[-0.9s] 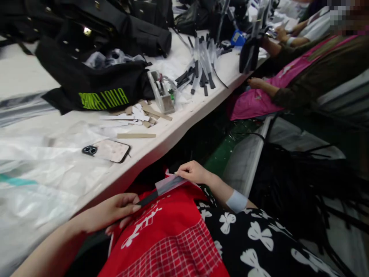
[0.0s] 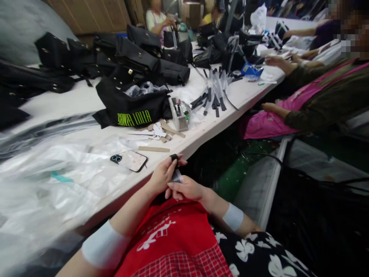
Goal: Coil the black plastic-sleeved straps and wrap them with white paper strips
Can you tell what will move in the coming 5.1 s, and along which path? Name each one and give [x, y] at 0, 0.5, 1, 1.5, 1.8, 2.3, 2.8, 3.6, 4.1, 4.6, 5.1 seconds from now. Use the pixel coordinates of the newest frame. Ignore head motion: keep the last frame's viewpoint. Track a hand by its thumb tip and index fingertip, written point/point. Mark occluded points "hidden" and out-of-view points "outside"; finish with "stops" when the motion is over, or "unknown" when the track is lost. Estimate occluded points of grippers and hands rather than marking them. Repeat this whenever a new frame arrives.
black strap in clear plastic sleeve: [176, 173] [179, 178] [180, 169] [168, 175] [168, 172] [128, 163] [145, 153] [135, 154] [145, 165] [147, 177] [153, 185]
left hand: [177, 160]/[181, 158] [171, 171]/[181, 183] [172, 177]/[175, 186] [165, 175]/[164, 179] [155, 163]/[170, 183] [109, 150]/[124, 144] [120, 145]/[136, 172] [133, 145]/[139, 149] [135, 153]/[149, 172] [132, 163]/[140, 158] [143, 178]/[153, 172]
right hand: [170, 187]/[168, 199] [178, 178]/[175, 169] [184, 165]/[184, 163] [177, 179]/[178, 186] [174, 172]/[170, 160] [150, 198]/[150, 206] [173, 162]/[169, 155] [145, 181]/[146, 189] [157, 154]/[163, 163] [147, 175]/[152, 175] [152, 189]/[154, 184]

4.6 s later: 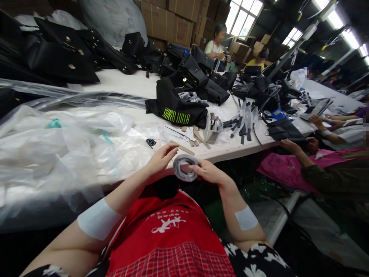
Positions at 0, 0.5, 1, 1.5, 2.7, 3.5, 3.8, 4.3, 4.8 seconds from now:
black strap in clear plastic sleeve: [185, 168] [184, 177] [169, 201] [169, 199] [168, 200] [172, 199] [171, 199] [169, 202] [171, 203]
white paper strip: hidden hidden hidden hidden [188, 141] [192, 186] [189, 197] [182, 188] [179, 185]
left hand: [182, 152]/[185, 150] [181, 167]/[186, 166] [171, 184]/[176, 187] [171, 184]/[176, 186] [172, 184]/[176, 187] [175, 183]/[178, 186] [173, 183]/[177, 186] [173, 186]/[176, 190] [177, 191]/[175, 196]
right hand: [189, 167]/[186, 168] [183, 180]/[182, 177] [179, 163]/[180, 160] [185, 150]/[185, 150] [185, 147]/[186, 146] [191, 184]/[191, 189] [187, 194]/[192, 202] [176, 191]/[181, 194] [176, 181]/[176, 191]

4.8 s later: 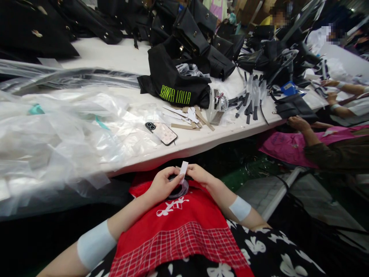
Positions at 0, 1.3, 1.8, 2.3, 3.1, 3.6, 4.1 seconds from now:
black strap in clear plastic sleeve: [178, 187] [173, 178] [179, 170] [180, 163] [182, 147] [173, 151] [173, 151]
white paper strip: [183, 170] [179, 169] [184, 159] [178, 158] [183, 146] [174, 149] [175, 151]
left hand: [183, 176]/[181, 181] [179, 166]/[180, 165] [185, 157]/[185, 157] [180, 156]/[179, 153] [186, 146]/[181, 141] [177, 151]/[174, 144] [173, 145]/[173, 149]
right hand: [181, 166]/[181, 175] [188, 174]/[176, 167] [189, 170]/[183, 153] [222, 104]/[220, 109] [196, 136]/[193, 143] [176, 150]/[181, 158] [174, 150]/[176, 160]

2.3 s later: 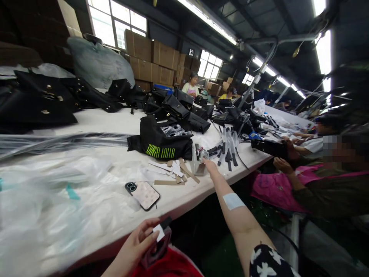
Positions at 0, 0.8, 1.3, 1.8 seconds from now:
black strap in clear plastic sleeve: [161, 241] [163, 216] [152, 224] [153, 223]
white paper strip: [159, 232] [164, 215] [154, 221] [154, 222]
left hand: [160, 230]/[160, 222] [167, 216]/[163, 208] [157, 223]/[155, 213] [153, 215]/[153, 219]
right hand: [203, 158]/[202, 161] [177, 203]/[175, 209] [156, 222]/[161, 232] [153, 223]/[156, 236]

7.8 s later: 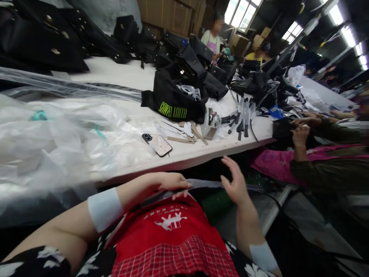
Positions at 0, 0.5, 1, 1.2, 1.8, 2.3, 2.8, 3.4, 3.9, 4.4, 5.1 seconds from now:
black strap in clear plastic sleeve: [199, 184] [189, 185] [184, 182] [185, 180] [189, 182] [188, 181] [180, 166] [183, 178] [198, 173] [198, 171] [200, 170]
left hand: [196, 189]/[187, 201] [172, 191]/[165, 201] [176, 173]/[171, 188] [176, 169]/[173, 186] [179, 179]/[173, 192] [177, 183]/[170, 194] [180, 146]/[184, 148] [182, 167]/[183, 162] [188, 176]/[189, 179] [198, 164]/[198, 176] [200, 162]/[203, 178]
right hand: [221, 175]/[221, 162] [208, 177]/[213, 185] [201, 177]/[205, 186] [201, 174]/[205, 184] [205, 173]/[210, 182] [203, 186]/[202, 180] [173, 185]/[168, 193] [186, 190]/[177, 204] [206, 176]/[199, 189] [196, 174]/[194, 166] [202, 170]/[199, 157]

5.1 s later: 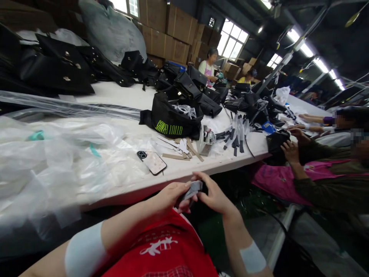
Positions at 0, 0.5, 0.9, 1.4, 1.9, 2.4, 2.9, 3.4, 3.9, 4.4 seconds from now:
black strap in clear plastic sleeve: [193, 190] [185, 183] [180, 178] [171, 174] [178, 177] [171, 171] [185, 190] [178, 177] [176, 198] [169, 217]
left hand: [192, 182]/[196, 200] [178, 177]/[175, 182] [171, 162]/[175, 181] [170, 155]/[173, 157] [174, 162]/[178, 183] [170, 153]/[175, 158] [188, 190]/[175, 201] [175, 164]/[184, 171] [180, 185]/[184, 181] [175, 199]/[176, 204]
right hand: [196, 190]/[193, 175] [208, 202]/[198, 209] [194, 200]/[190, 194] [186, 219]/[176, 229] [196, 188]/[191, 190] [177, 202]/[170, 207] [193, 191]/[194, 197] [186, 174]/[172, 182] [175, 196]/[177, 192] [169, 216]/[170, 210]

